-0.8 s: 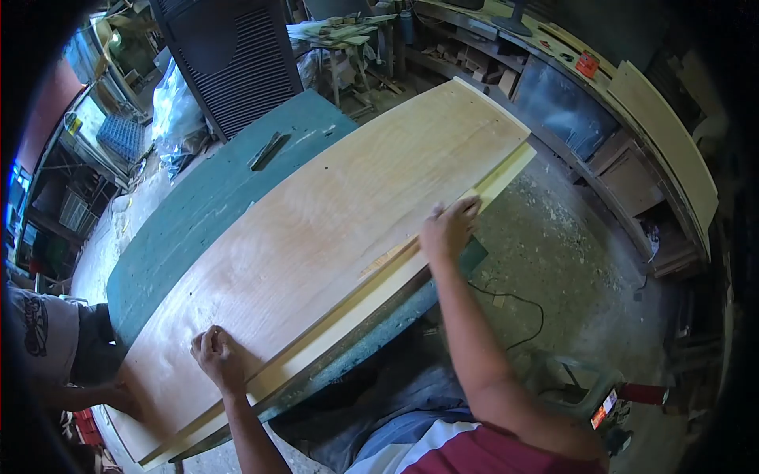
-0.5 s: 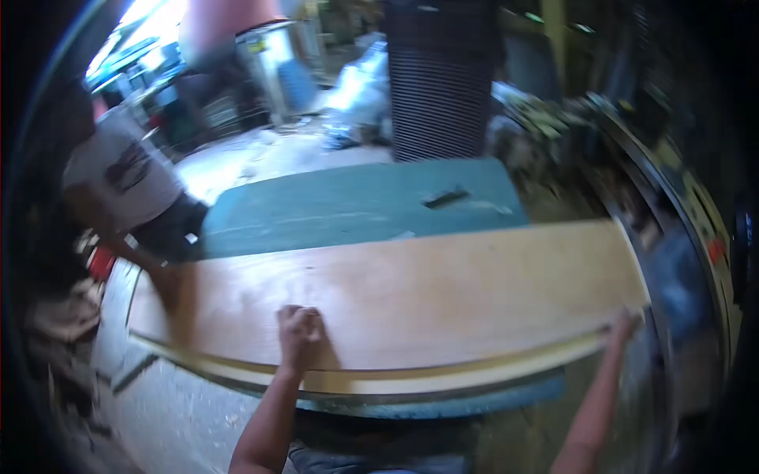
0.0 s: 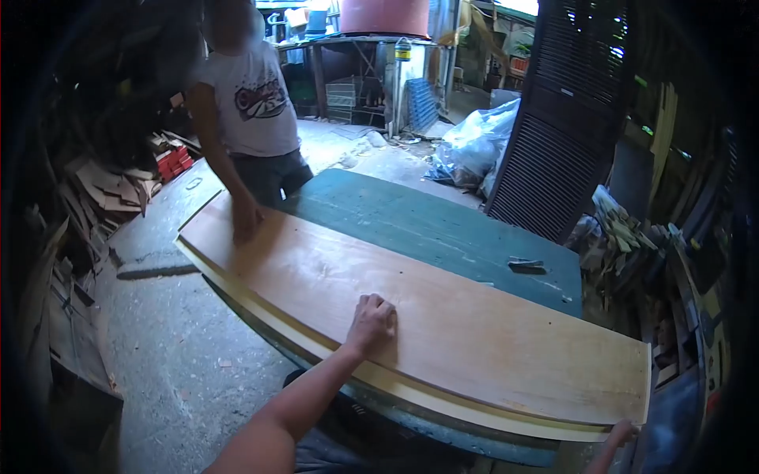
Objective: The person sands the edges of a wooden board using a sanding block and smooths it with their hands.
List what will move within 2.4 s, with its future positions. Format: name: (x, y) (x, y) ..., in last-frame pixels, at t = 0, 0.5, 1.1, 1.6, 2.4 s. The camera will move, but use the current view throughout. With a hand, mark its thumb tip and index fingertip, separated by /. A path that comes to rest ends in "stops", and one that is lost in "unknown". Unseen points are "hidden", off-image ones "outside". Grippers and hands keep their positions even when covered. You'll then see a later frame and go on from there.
small sanding block: (629, 427) (534, 422) (605, 428) (630, 430) (520, 417)
right hand: (631, 419)/(634, 430) (527, 408)/(553, 421) (601, 416)/(614, 430) (629, 421)/(638, 428) (498, 394)/(528, 418)

